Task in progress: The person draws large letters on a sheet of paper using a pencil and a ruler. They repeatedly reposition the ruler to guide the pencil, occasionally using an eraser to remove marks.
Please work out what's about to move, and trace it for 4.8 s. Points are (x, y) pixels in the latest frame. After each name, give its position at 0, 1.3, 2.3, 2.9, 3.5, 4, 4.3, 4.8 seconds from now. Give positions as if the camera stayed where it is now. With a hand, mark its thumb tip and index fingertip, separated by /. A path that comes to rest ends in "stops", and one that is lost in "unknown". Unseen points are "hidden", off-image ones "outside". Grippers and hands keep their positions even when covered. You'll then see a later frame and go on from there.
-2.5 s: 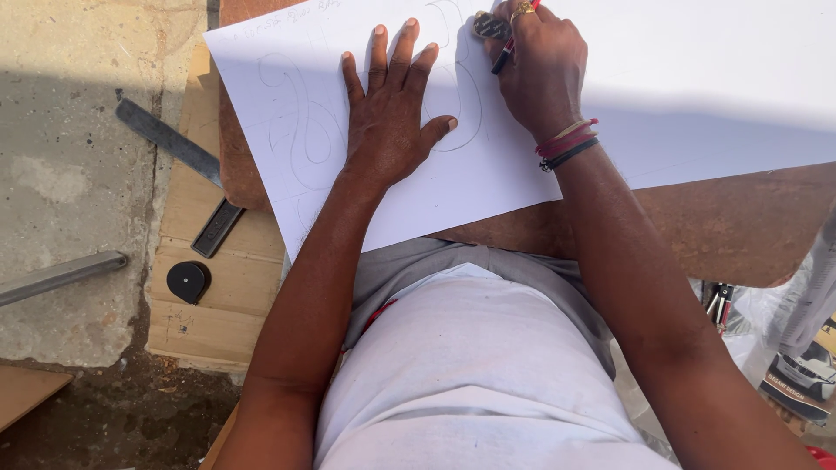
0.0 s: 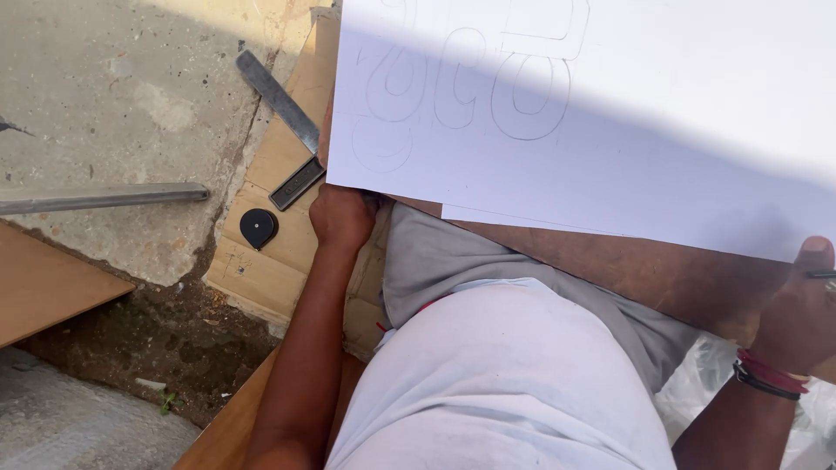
steel ruler: hidden (409, 112) (551, 117) (451, 116) (451, 147) (452, 135) stops
red pencil: (823, 274) (812, 233) (800, 255) (796, 264) (775, 243) (718, 239) (670, 247) (652, 252)
large white paper with letters: (601, 111) (624, 131) (608, 135) (609, 146) stops
brown wooden drawing board: (601, 163) (619, 173) (610, 174) stops
left hand: (374, 197)/(355, 191) (398, 85)/(395, 28) (556, 79)/(549, 74) (462, 87)/(487, 73) (465, 161)/(475, 138) (469, 149)/(479, 129) stops
right hand: (800, 249)/(794, 252) (697, 247)/(735, 234) (729, 256)/(757, 242) (728, 251)/(759, 239) (693, 230)/(726, 219) (710, 273)/(720, 217) (658, 258)/(661, 227) (631, 247)/(641, 240)

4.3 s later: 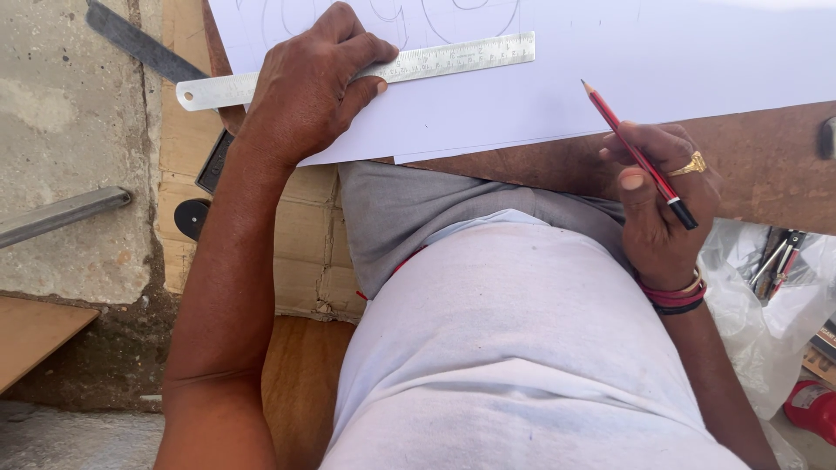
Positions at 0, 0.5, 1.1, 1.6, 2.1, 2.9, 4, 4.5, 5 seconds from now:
steel ruler: (357, 72) (358, 69) (357, 70) (357, 70) (358, 69) (356, 68) (353, 68) (342, 42) outside
red pencil: (637, 153) (621, 159) (610, 155) (595, 125) (596, 137) (555, 114) (601, 124) (597, 141) (598, 143)
left hand: (385, 83)/(386, 54) (387, 83)/(387, 50) (384, 83)/(387, 51) (383, 83)/(386, 51) (381, 82)/(385, 52) (380, 79)/(387, 49) (373, 77)/(377, 46) (354, 52)/(349, 16) outside
right hand: (625, 172)/(625, 127) (596, 159)/(606, 147) (586, 160)/(598, 140) (567, 133)/(586, 113) (568, 145)/(585, 125) (526, 137)/(549, 99) (570, 135)/(595, 110) (571, 151)/(589, 122) (572, 153)/(589, 122)

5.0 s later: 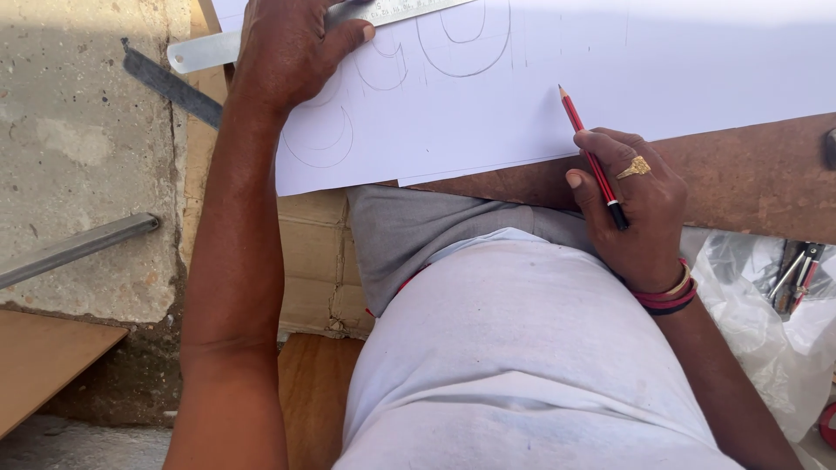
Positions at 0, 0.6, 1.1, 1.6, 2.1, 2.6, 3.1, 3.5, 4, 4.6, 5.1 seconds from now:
steel ruler: (340, 22) (332, 7) (331, 8) (329, 8) (340, 7) (485, 43) (503, 46) (513, 27) stops
red pencil: (592, 157) (593, 153) (577, 53) (540, 47) (601, 33) (660, 108) (643, 113) (644, 112) (640, 112) (617, 126) (593, 140)
left hand: (367, 31)/(353, 0) (367, 18)/(350, 1) (366, 17)/(352, 1) (361, 17)/(347, 1) (356, 13)/outside outside/(463, 0) (508, 126)/(491, 11) (516, 82)/outside (512, 81)/(486, 3) stops
right hand: (568, 167)/(582, 137) (568, 163)/(582, 137) (556, 73)/(569, 31) (522, 67)/(536, 24) (568, 39)/(589, 11) (626, 124)/(630, 105) (604, 133)/(613, 119) (605, 134)/(613, 118) (603, 138)/(610, 119) (584, 168)/(592, 120) (577, 156)/(597, 141)

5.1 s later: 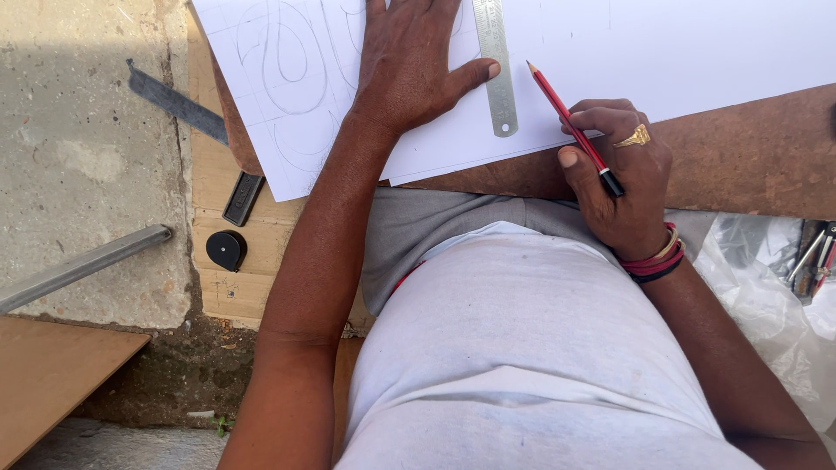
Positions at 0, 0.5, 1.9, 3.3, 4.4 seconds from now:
steel ruler: (489, 16) (490, 17) (457, 13) (412, 105) (400, 88)
red pencil: (573, 128) (565, 124) (619, 136) (669, 107) (662, 125)
left hand: (494, 71)/outside (493, 71)/outside (465, 103)/outside (399, 126)/(400, 90) (404, 106)/(404, 79)
right hand: (557, 145)/(578, 128) (546, 140)/(567, 125) (589, 164)/(605, 136) (624, 138)/(633, 125) (639, 155)/(637, 129)

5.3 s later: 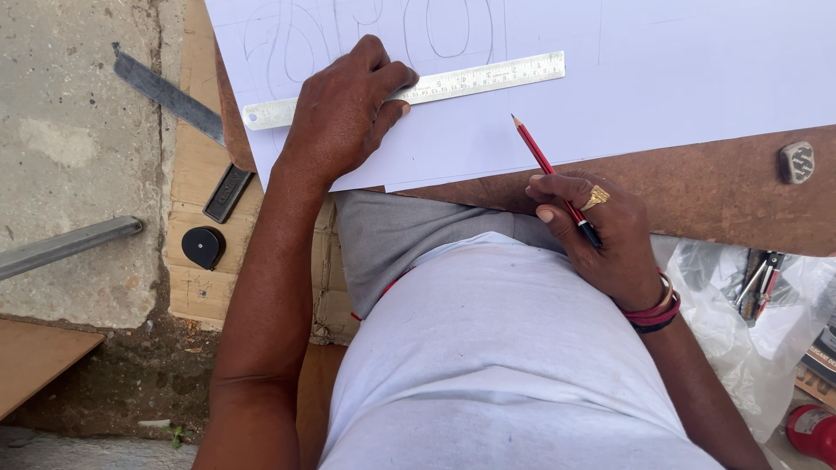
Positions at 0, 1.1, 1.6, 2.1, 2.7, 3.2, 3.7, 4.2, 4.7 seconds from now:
steel ruler: (406, 90) (404, 92) (403, 92) (398, 68) (390, 20) (385, 18) (383, 17) outside (517, 31)
red pencil: (555, 180) (625, 116) (599, 121) (661, 120) (639, 109) (604, 31) (594, 24) (662, 83) (636, 125)
left hand: (404, 107)/(407, 81) (404, 110)/(408, 83) (402, 111)/(406, 85) (397, 85)/(399, 56) (392, 40)/(392, 10) (390, 39)/(389, 8) (388, 40)/(389, 7) (423, 4)/outside outside
right hand: (536, 208)/(536, 184) (613, 124)/(621, 110) (577, 131)/(589, 115) (645, 126)/(651, 109) (623, 114)/(629, 99) (592, 45)/(597, 25) (581, 33)/(585, 19) (650, 90)/(650, 75) (595, 151)/(604, 130)

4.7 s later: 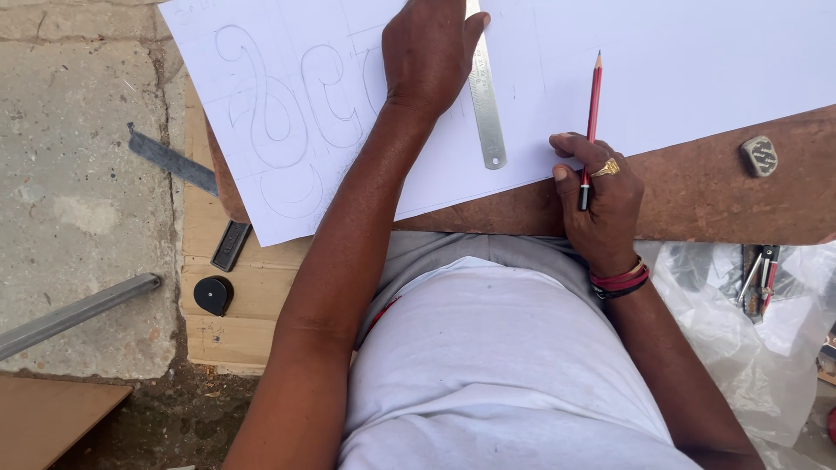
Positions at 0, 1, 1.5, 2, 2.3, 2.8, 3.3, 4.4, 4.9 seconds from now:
steel ruler: (477, 55) (492, 52) stops
red pencil: (590, 131) (585, 123) (582, 125) (557, 154) (554, 160) (552, 160) (553, 160) (555, 160) (580, 162)
left hand: (482, 19)/(465, 6) (496, 114)/outside stops
right hand: (555, 160)/(560, 139) (542, 162)/(554, 134) (538, 164)/(552, 138) (521, 193)/(535, 165) (521, 200)/(533, 175) (520, 201)/(532, 179) (521, 200)/(532, 176) (520, 202)/(535, 176) (544, 203)/(551, 172)

